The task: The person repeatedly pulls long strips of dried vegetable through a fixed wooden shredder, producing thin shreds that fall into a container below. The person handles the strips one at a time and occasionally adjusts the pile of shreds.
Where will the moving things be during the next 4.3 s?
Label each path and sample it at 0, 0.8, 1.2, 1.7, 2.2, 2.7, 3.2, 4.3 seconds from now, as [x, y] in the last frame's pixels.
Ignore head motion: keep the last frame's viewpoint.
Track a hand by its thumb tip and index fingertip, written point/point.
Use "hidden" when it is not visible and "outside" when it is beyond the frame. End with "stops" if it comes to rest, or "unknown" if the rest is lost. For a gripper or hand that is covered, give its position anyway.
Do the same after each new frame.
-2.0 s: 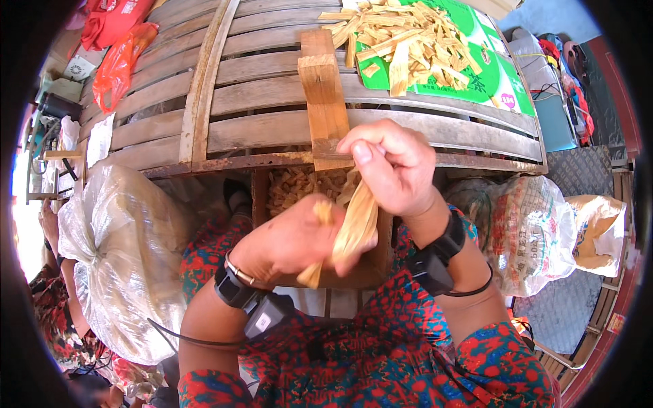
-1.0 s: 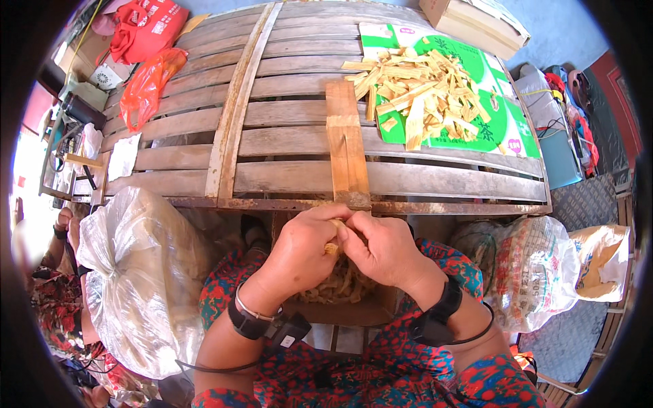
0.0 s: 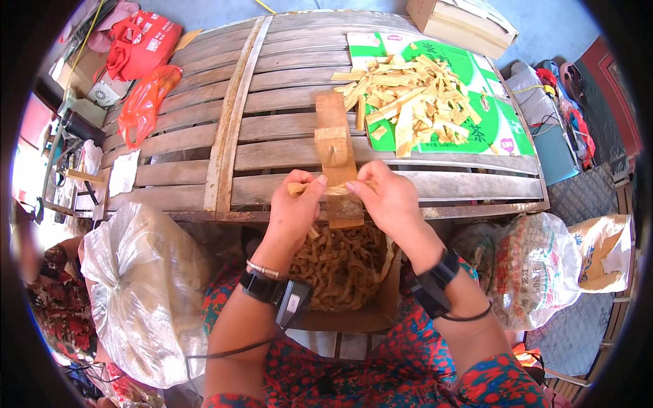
long pale yellow dried strip: [338, 190] [337, 244] [328, 227] [339, 254] [334, 245] [382, 241] [358, 261] [329, 227]
bunch of short yellow strip pieces: [297, 190] [324, 263] [312, 247] [303, 272] [305, 245] [297, 210] [323, 309] [290, 250]
left hand: [322, 183]/[317, 190] [358, 258]/[365, 235] [327, 235]/[337, 221] [324, 247]/[325, 247] [331, 227]/[321, 226] [311, 179]/[309, 185] [369, 297]/[377, 285] [307, 220]/[309, 208]
right hand: [351, 183]/[365, 185] [345, 235]/[347, 248] [347, 220]/[340, 222] [348, 238]/[347, 266] [341, 236]/[345, 251] [361, 182]/[371, 182] [352, 213]/[351, 218] [351, 219]/[350, 254]

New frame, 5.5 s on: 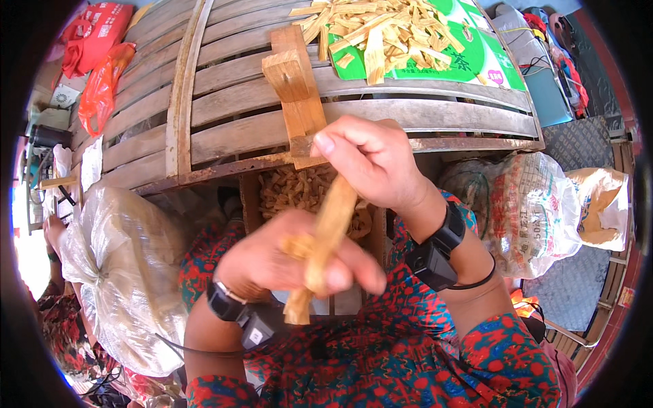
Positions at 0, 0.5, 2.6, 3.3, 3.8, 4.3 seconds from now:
long pale yellow dried strip: [335, 219] [282, 169] [373, 187] [342, 158] [293, 174] [309, 163]
bunch of short yellow strip pieces: [298, 280] [275, 198] [337, 259] [287, 229] [249, 205] [278, 192]
left hand: [345, 260]/[358, 253] [296, 176]/[296, 160] [367, 227]/[372, 228] [330, 178]/[324, 170] [248, 158]/[263, 150] [287, 153]/[282, 153]
right hand: [315, 146]/[318, 159] [305, 162]/[297, 166] [368, 133]/[364, 142] [346, 143]/[351, 154] [331, 156]/[332, 198] [324, 152]/[330, 159]

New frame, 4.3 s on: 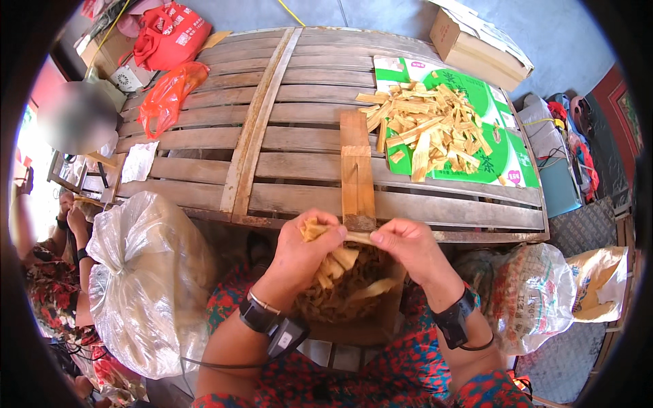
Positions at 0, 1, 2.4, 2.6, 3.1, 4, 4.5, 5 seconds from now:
long pale yellow dried strip: [358, 238] [415, 273] [355, 239] [364, 271] [364, 216] [375, 283] [351, 263] [349, 250]
bunch of short yellow strip pieces: [330, 255] [377, 322] [312, 255] [328, 265] [334, 242] [347, 320] [333, 284] [341, 268]
left hand: [344, 227]/[339, 225] [411, 298]/[407, 300] [333, 231]/[332, 215] [350, 251]/[348, 237] [348, 218]/[342, 211] [364, 302]/[367, 312] [350, 275]/[369, 249] [347, 260]/[357, 246]
right hand: [372, 232]/[373, 238] [421, 219]/[412, 224] [377, 234]/[375, 256] [360, 241]/[362, 264] [372, 210]/[378, 215] [372, 235]/[367, 240] [349, 249]/[343, 270] [355, 255]/[360, 257]

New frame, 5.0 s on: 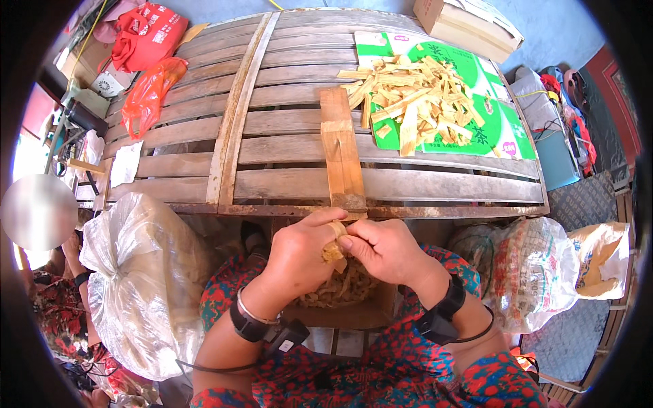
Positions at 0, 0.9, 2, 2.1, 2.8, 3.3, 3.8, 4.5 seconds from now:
long pale yellow dried strip: [338, 233] [345, 215] [393, 258] [385, 254] [336, 229] [336, 228] [345, 199] [365, 277]
bunch of short yellow strip pieces: [331, 252] [313, 240] hidden hidden hidden hidden hidden hidden
left hand: [336, 244]/[346, 228] [324, 208]/[321, 204] [389, 285]/[397, 280] [380, 269]/[389, 246] [336, 229]/[336, 226] [310, 215]/[315, 204] [325, 191]/[317, 190] [378, 266]/[380, 268]
right hand: [344, 238]/[350, 239] [361, 210]/[363, 217] [386, 208]/[386, 218] [372, 209]/[368, 224] [342, 225]/[347, 226] [360, 208]/[355, 253] [362, 187]/[368, 193] [349, 243]/[361, 246]

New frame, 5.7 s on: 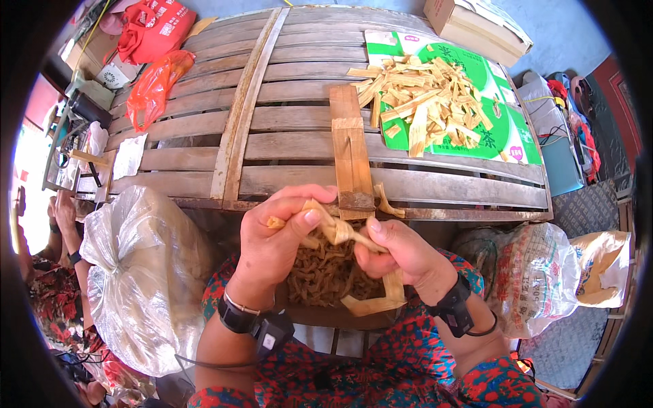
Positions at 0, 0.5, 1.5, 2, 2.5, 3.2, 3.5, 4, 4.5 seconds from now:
long pale yellow dried strip: [344, 232] [355, 202] [356, 236] [341, 233] [333, 240] [369, 193] [399, 219] [349, 229] [404, 287]
left hand: [323, 216]/[325, 208] [336, 196]/[336, 190] [357, 243]/[368, 230] [345, 242]/[351, 225] [316, 220]/[322, 220] [353, 222]/[356, 219] [385, 262]/[385, 260] [352, 240]/[361, 235] [402, 300]/[400, 303]
right hand: [364, 220]/[364, 260] [368, 195]/[373, 200] [354, 239]/[356, 248] [353, 231]/[351, 229] [349, 236]/[347, 270] [400, 195]/[391, 233] [415, 176]/[401, 184] [352, 237]/[369, 229] [408, 271]/[409, 224]

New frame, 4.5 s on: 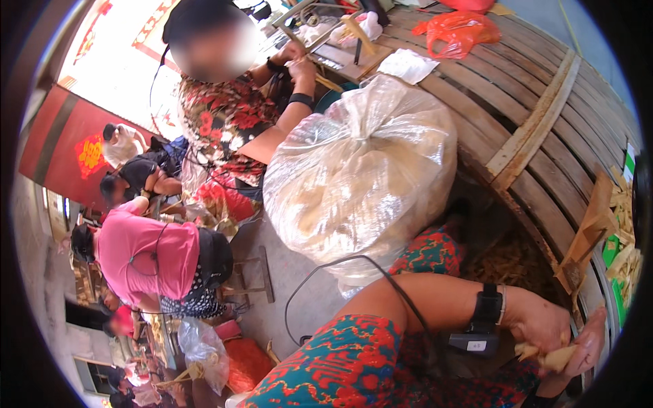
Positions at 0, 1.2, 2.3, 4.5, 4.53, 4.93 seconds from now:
long pale yellow dried strip: [559, 357] [565, 296] [583, 255] hidden hidden hidden
left hand: [550, 365]/[545, 366] [567, 285]/[571, 285] [579, 245]/[578, 241] [598, 281]/[597, 298] [602, 269]/[598, 293] [550, 327]/[569, 317]
right hand: [576, 347]/[594, 319] [576, 290]/[560, 298] [592, 259]/[590, 264] unknown

